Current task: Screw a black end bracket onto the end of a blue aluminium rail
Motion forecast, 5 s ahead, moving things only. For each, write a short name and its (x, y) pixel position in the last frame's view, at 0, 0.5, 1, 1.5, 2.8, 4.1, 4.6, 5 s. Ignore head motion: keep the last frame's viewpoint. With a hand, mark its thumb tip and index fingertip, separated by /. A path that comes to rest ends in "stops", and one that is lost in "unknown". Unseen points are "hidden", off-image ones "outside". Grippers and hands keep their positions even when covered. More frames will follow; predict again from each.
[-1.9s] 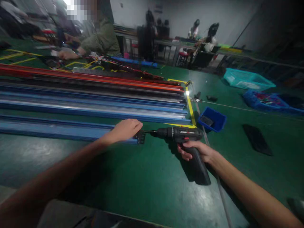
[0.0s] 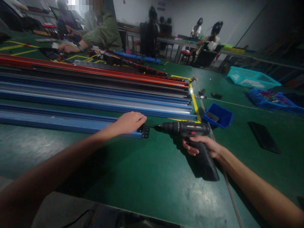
blue rail with black end bracket: (74, 122) (75, 122) (75, 121) (75, 121) (75, 122) (70, 122) (73, 122) (80, 123)

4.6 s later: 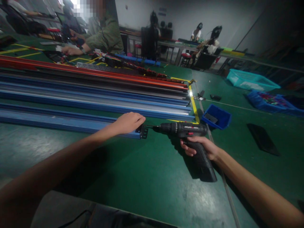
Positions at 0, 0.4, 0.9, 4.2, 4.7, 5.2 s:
blue rail with black end bracket: (73, 122) (79, 122) (88, 123) (54, 119) (61, 121) (61, 120)
left hand: (144, 119)/(141, 125) (144, 119)/(141, 124) (144, 118)/(140, 125) (176, 181)/(191, 176) (138, 138)/(141, 122) (138, 138)/(140, 126)

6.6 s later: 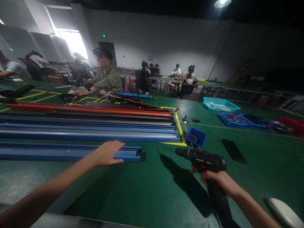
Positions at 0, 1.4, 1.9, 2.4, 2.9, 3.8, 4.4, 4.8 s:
black cordless drill: (209, 168) (200, 183) (200, 185) (200, 183) (199, 187) stops
blue rail with black end bracket: (72, 153) (71, 153) (75, 157) (71, 160) (83, 163) stops
blue rail with silvery channel: (90, 135) (90, 135) (90, 135) (90, 135) (90, 135) (88, 137) (86, 142) (89, 145)
left hand: (123, 160)/(125, 146) (126, 161)/(125, 149) (141, 165)/(137, 155) (152, 167)/(145, 156) (131, 147)/(130, 140) (94, 140)/(102, 137) (91, 141)/(96, 139) (92, 152)/(89, 144)
right hand: (202, 173)/(195, 173) (209, 183)/(198, 175) (210, 192)/(197, 176) (211, 192)/(197, 173) (178, 150)/(178, 137) (185, 156)/(181, 140) (151, 159)/(158, 140) (153, 161)/(157, 143)

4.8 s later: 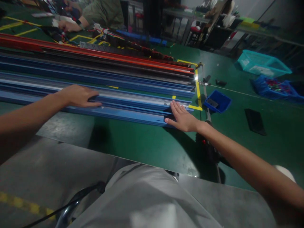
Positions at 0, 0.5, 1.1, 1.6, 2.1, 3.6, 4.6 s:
plain blue aluminium rail: (97, 78) (97, 78) (97, 78) (97, 78) (86, 75) (94, 90) (92, 89)
left hand: (101, 104)/(96, 97) (102, 105)/(93, 103) (105, 109)/(96, 106) (107, 105)/(103, 103) (109, 85)/(107, 80) (106, 91)/(101, 90) (107, 91)/(99, 93)
right hand: (164, 120)/(170, 103) (169, 122)/(171, 107) (173, 125)/(175, 111) (179, 123)/(178, 108) (185, 97)/(188, 89) unknown

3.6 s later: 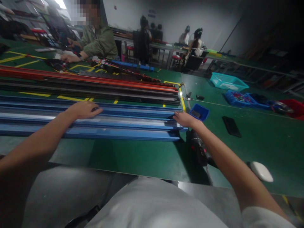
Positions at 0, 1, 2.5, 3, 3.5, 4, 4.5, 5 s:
blue rail with black end bracket: (90, 132) (90, 132) (93, 130) (98, 125) (91, 105) (93, 91) (95, 83) (103, 83)
plain blue aluminium rail: (91, 110) (93, 110) (92, 103) stops
left hand: (102, 110)/(97, 109) (103, 110)/(95, 113) (72, 141)/(82, 144) unknown

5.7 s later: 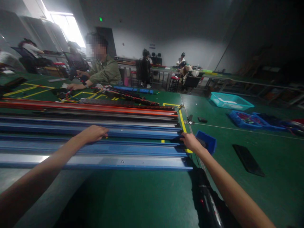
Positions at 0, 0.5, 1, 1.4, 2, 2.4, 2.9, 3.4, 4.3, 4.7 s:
blue rail with black end bracket: (92, 130) (96, 133) (75, 147) stops
plain blue aluminium rail: (94, 148) (94, 148) (94, 148) (94, 148) (75, 151) (75, 149) (71, 150) (63, 169) (73, 193) (66, 206)
left hand: (105, 135)/(105, 136) (108, 135)/(107, 135) (118, 141)/(117, 136) (105, 142)/(104, 140) (101, 141)/(98, 142) (99, 139)/(97, 140) (93, 134)/(90, 134) (76, 145)/(76, 143) (57, 174)/(64, 168) unknown
right hand: (181, 138)/(181, 139) (177, 140)/(178, 136) (187, 145)/(182, 140) (184, 147)/(182, 145) (180, 145)/(178, 140) (177, 144)/(179, 144) (179, 143)/(181, 138) (180, 156)/(183, 150) (176, 184)/(178, 176) (177, 183)/(180, 178)

